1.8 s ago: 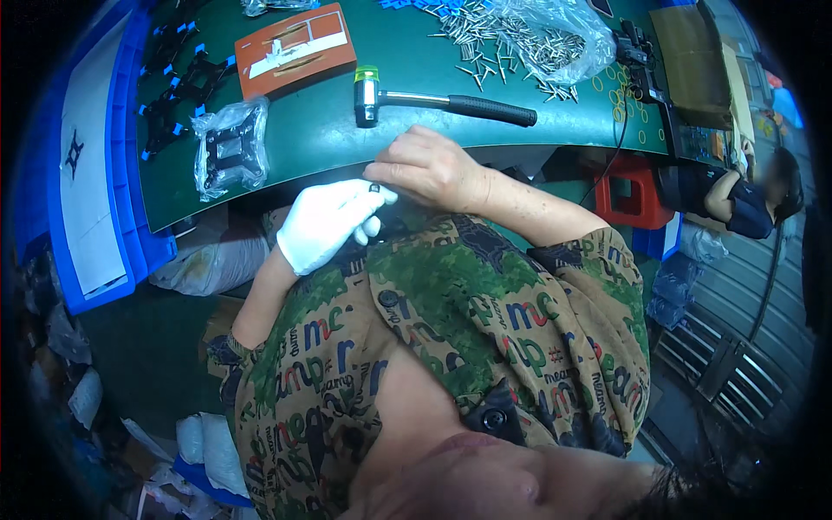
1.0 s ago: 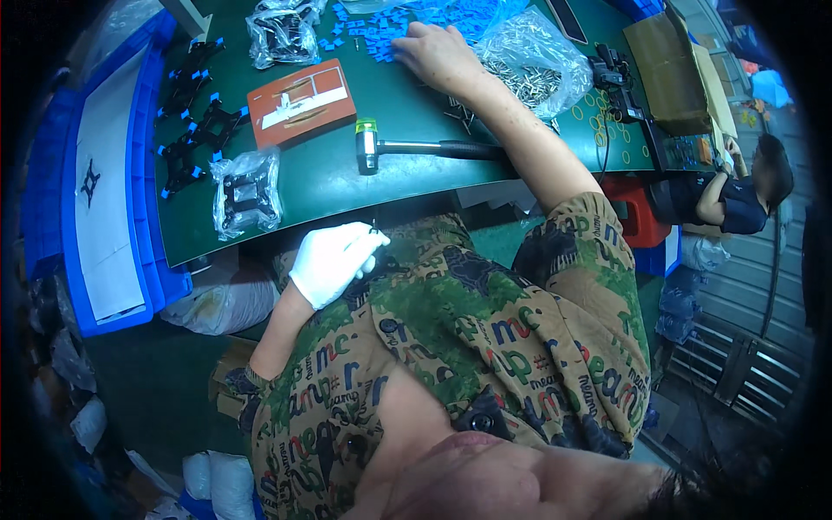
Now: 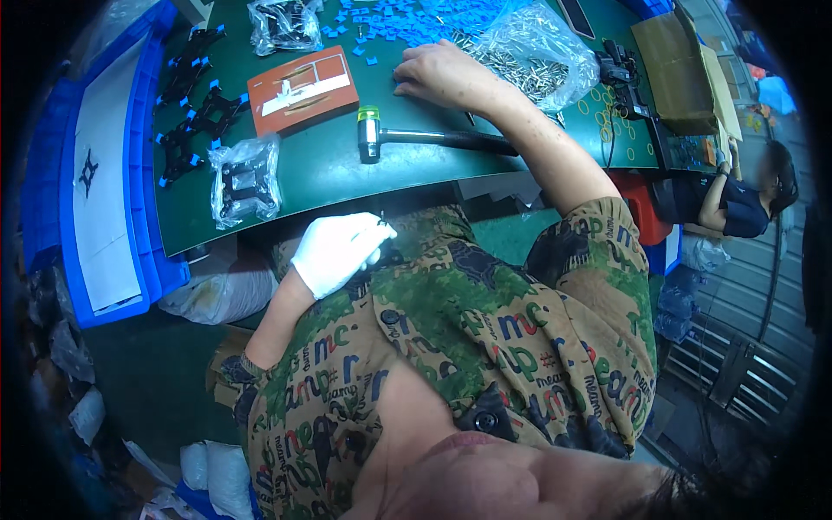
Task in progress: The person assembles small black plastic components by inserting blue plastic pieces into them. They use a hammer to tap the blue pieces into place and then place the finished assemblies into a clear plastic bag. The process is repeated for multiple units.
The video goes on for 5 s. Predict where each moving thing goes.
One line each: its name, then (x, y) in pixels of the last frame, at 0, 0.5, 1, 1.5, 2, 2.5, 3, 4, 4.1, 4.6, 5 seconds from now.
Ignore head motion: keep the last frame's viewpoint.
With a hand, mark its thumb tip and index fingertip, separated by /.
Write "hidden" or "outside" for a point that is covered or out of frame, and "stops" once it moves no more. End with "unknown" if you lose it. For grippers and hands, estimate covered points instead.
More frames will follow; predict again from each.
black X-shaped bracket: (377, 244) (382, 252) (384, 254) (386, 258) (388, 263) (370, 253) (340, 209) (388, 190) (387, 189) (388, 177) (400, 148)
small blue plastic cap: (396, 117) (392, 168) (388, 223) (398, 218) (397, 236) (382, 239) (375, 224) (396, 229) (397, 226) (405, 208) (408, 188)
silver screw: hidden hidden hidden hidden hidden hidden hidden hidden (380, 141) (369, 127) (427, 75)
left hand: (382, 231)/(387, 238) (385, 237)/(388, 243) (386, 241)/(389, 244) (389, 243)/(390, 248) (396, 255)/(392, 251) (374, 249)/(381, 254) (315, 207)/(324, 172) (377, 185)/(382, 172) (380, 179)/(382, 176) (388, 143)/(390, 150) (392, 112)/(405, 119)
right hand: (401, 90)/(401, 78) (389, 226)/(386, 216) (390, 230)/(407, 241) (404, 223)/(407, 217) (406, 239)/(415, 234) (387, 245)/(418, 248) (473, 114)/(458, 105) (416, 147)/(407, 145) (400, 158)/(389, 155) (386, 141)/(375, 134) (438, 77)/(432, 70)

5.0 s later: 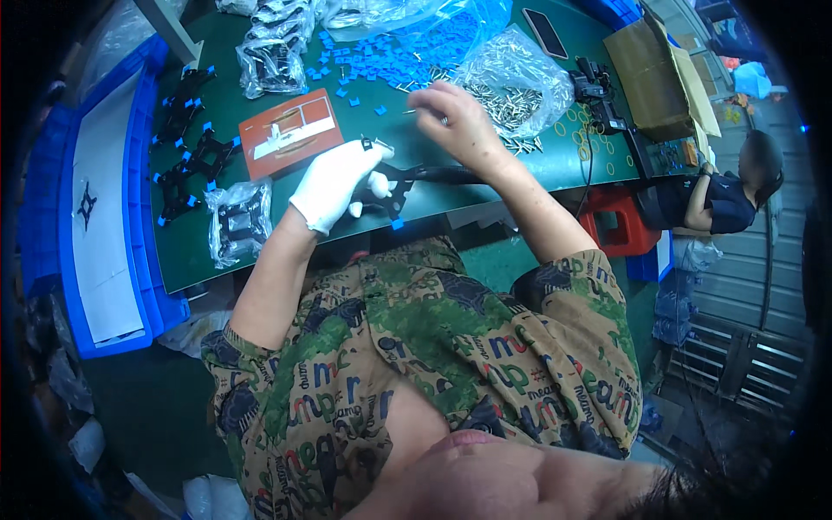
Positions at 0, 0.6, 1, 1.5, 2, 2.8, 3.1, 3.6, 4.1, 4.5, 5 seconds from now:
black X-shaped bracket: (387, 186) (367, 245) (360, 266) (349, 279) (360, 287) (367, 289) (367, 286) (372, 292) stops
small blue plastic cap: (397, 224) (364, 285) (358, 300) (344, 304) hidden hidden hidden hidden hidden hidden hidden
small blue plastic cap: hidden hidden hidden hidden hidden (366, 258) (374, 247) (372, 261) (376, 266) (393, 205) (377, 263)
silver screw: (410, 112) (377, 133) stops
silver screw: (368, 143) (367, 208) (356, 236) (344, 241) (362, 254) (365, 255) (367, 256) (370, 262) (373, 267) (375, 271) hidden
left hand: (378, 152)/(391, 157) (372, 223)/(380, 236) (356, 262)/(365, 249) (352, 258)/(354, 258) (366, 272)/(368, 278) (366, 274)/(367, 276) (369, 273)/(369, 279) (372, 281)/(370, 279) (375, 287)/(373, 285) (378, 290)/(375, 288) (379, 282)/(375, 283)
right hand: (420, 115)/(414, 107) (379, 205)/(362, 196) (363, 231)/(351, 224) (398, 142)/(387, 126) (378, 116)/(377, 106) (377, 270)/(381, 254) (382, 254)/(382, 246) (377, 265)/(391, 259) (383, 275)/(394, 269) (397, 220)/(401, 218) (387, 268)/(393, 265)

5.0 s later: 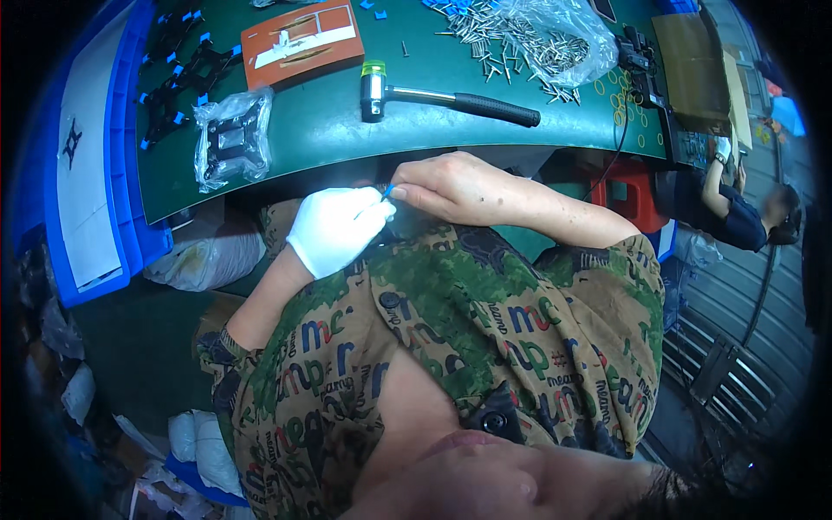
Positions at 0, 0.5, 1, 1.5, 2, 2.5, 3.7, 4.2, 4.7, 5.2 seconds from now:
black X-shaped bracket: (382, 226) (384, 232) (358, 220) (358, 162) (363, 160) (365, 164) (374, 213) (372, 220) (384, 224) (386, 225)
small blue plastic cap: (387, 191) (386, 203) (379, 207) (371, 210) (370, 197) (368, 196) (352, 241) (349, 249) hidden hidden
small blue plastic cap: hidden hidden hidden (382, 11) (382, 11) (382, 11) (382, 11) (360, 93) (381, 190) (384, 186)
silver screw: (404, 48) (404, 48) (404, 48) (382, 81) (354, 127) hidden (367, 170) (366, 177) hidden hidden
left hand: (387, 213)/(381, 214) (386, 218)/(382, 217) (361, 198)/(366, 213) (331, 153)/(350, 137) (355, 144)/(357, 133) (360, 144)/(360, 137) (368, 188)/(375, 189) (367, 196)/(372, 197) (377, 201)/(374, 209) (382, 202)/(377, 210)
right hand: (399, 198)/(404, 195) (396, 210)/(411, 202) (381, 202)/(388, 203) (409, 59)/(398, 50) (380, 125)/(374, 120) (364, 131)/(358, 114) (394, 29)/(386, 14) (376, 99)/(368, 89) (391, 194)/(395, 184) (393, 191)/(404, 186)

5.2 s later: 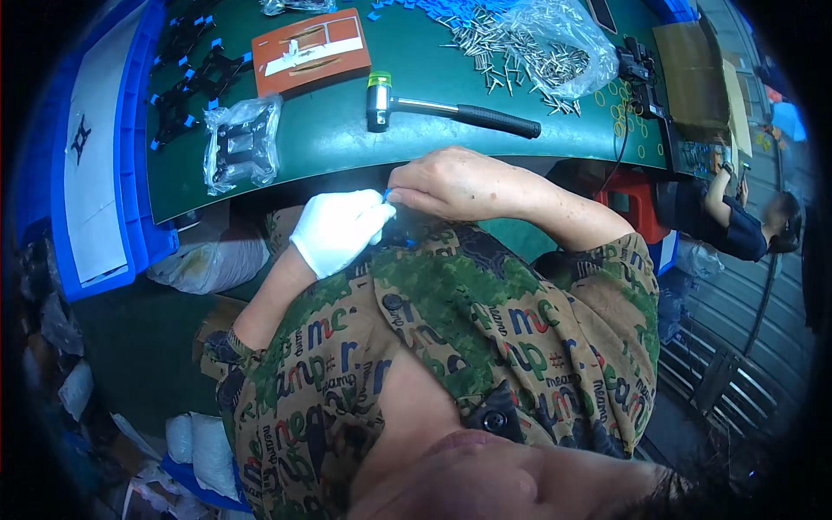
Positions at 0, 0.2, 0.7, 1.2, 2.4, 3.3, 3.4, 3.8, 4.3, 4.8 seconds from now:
black X-shaped bracket: (389, 233) (389, 235) (383, 235) (283, 58) (301, 44) (315, 42) (315, 41) (319, 42) (251, 174) (183, 150)
hammer with yellow-green tip and black grip: (449, 110) (449, 110) (449, 110) (444, 108) (438, 20) (418, 31) (414, 20) (416, 1) (445, 114) (476, 109)
left hand: (385, 210)/(380, 218) (386, 215)/(383, 221) (382, 226)/(386, 227) (265, 60)/(275, 40) (290, 38)/(291, 22) (301, 43)/(289, 32) (300, 41)/(291, 33) (301, 43)/(288, 37) (238, 176)/(226, 145) (172, 160)/(154, 148)
right hand: (396, 199)/(407, 195) (395, 205)/(409, 202) (383, 212)/(416, 224) (425, 116)/(430, 95) (422, 28)/(414, 2) (408, 35)/(402, 9) (403, 25)/outside (398, 20)/outside (429, 109)/(437, 105) outside

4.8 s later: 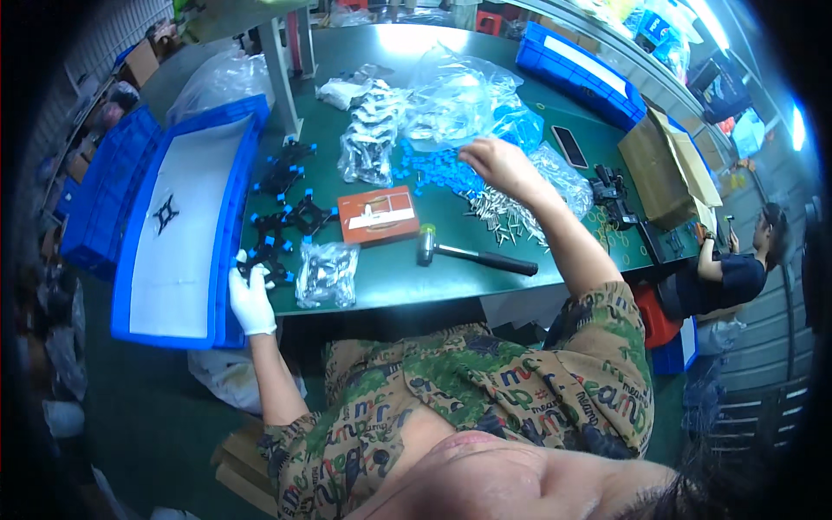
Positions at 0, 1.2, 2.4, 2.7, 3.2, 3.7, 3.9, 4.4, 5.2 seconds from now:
black X-shaped bracket: (266, 264) (254, 281) (284, 233) (290, 230) (285, 266) stops
black X-shaped bracket: (307, 216) (307, 216) (307, 216) (307, 216) (307, 216) (307, 216) (307, 216) (307, 216) (199, 229)
small clear plastic bag: hidden (339, 149) (286, 216) (292, 220) (291, 255) stops
small clear plastic bag: hidden hidden hidden hidden hidden hidden hidden (468, 115) (372, 145)
left hand: (257, 268)/(243, 252) (241, 281)/(233, 262) (268, 225)/(264, 216) (274, 224)/(269, 214) (268, 257)/(259, 250) (265, 251)/(265, 245) (271, 229)/(266, 220) (288, 206)/(286, 200) (183, 243)/(181, 226)
right hand: (463, 159)/(465, 154) (343, 155)/(338, 145) (327, 241)/(316, 236) (325, 242)/(315, 238) (370, 207)/(365, 201) (441, 161)/(439, 157) (480, 129)/(478, 125) (478, 118)/(474, 117) (375, 147)/(362, 134)

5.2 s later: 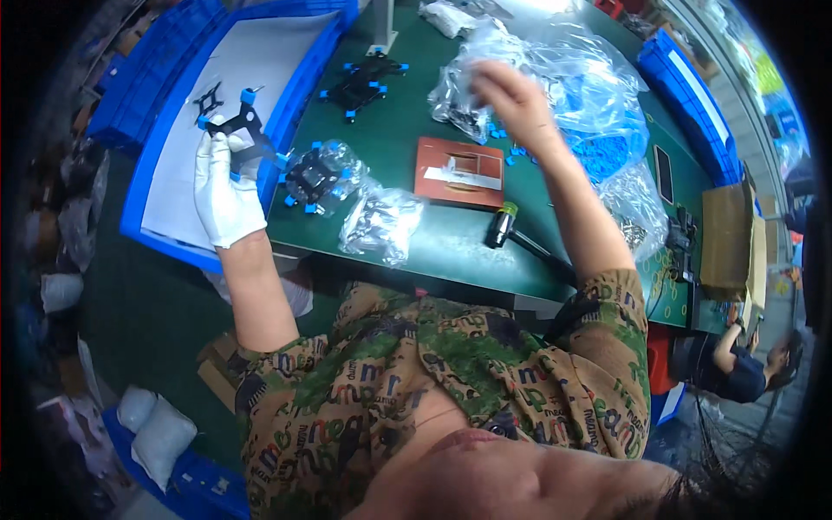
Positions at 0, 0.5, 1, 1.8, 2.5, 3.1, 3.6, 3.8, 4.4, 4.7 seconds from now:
black X-shaped bracket: (243, 134) (289, 155) (302, 158) (308, 155) (306, 154) (329, 166) (340, 166) stops
small clear plastic bag: (471, 86) (327, 173) (330, 174) (335, 175) (342, 168) (342, 168) (342, 168) hidden hidden hidden
small clear plastic bag: hidden hidden hidden hidden (445, 185) (425, 184) (415, 168) (374, 151) (345, 144) (337, 149)
left hand: (219, 143)/(221, 122) (265, 153)/(264, 138) (277, 155)/(277, 144) (288, 148)/(284, 142) (287, 146)/(285, 140) (316, 147)/(301, 137) (330, 150)/(320, 130) (312, 136)/(306, 119) (329, 161)/(324, 152) (310, 167)/(307, 165)
right hand: (475, 90)/(464, 71) (363, 181)/(341, 178) (371, 179)/(349, 180) (393, 183)/(365, 182) (398, 157)/(387, 138) (371, 166)/(364, 149) (378, 139)/(370, 127) (338, 94)/(328, 87) (339, 117)/(333, 104) (356, 190)/(342, 174)

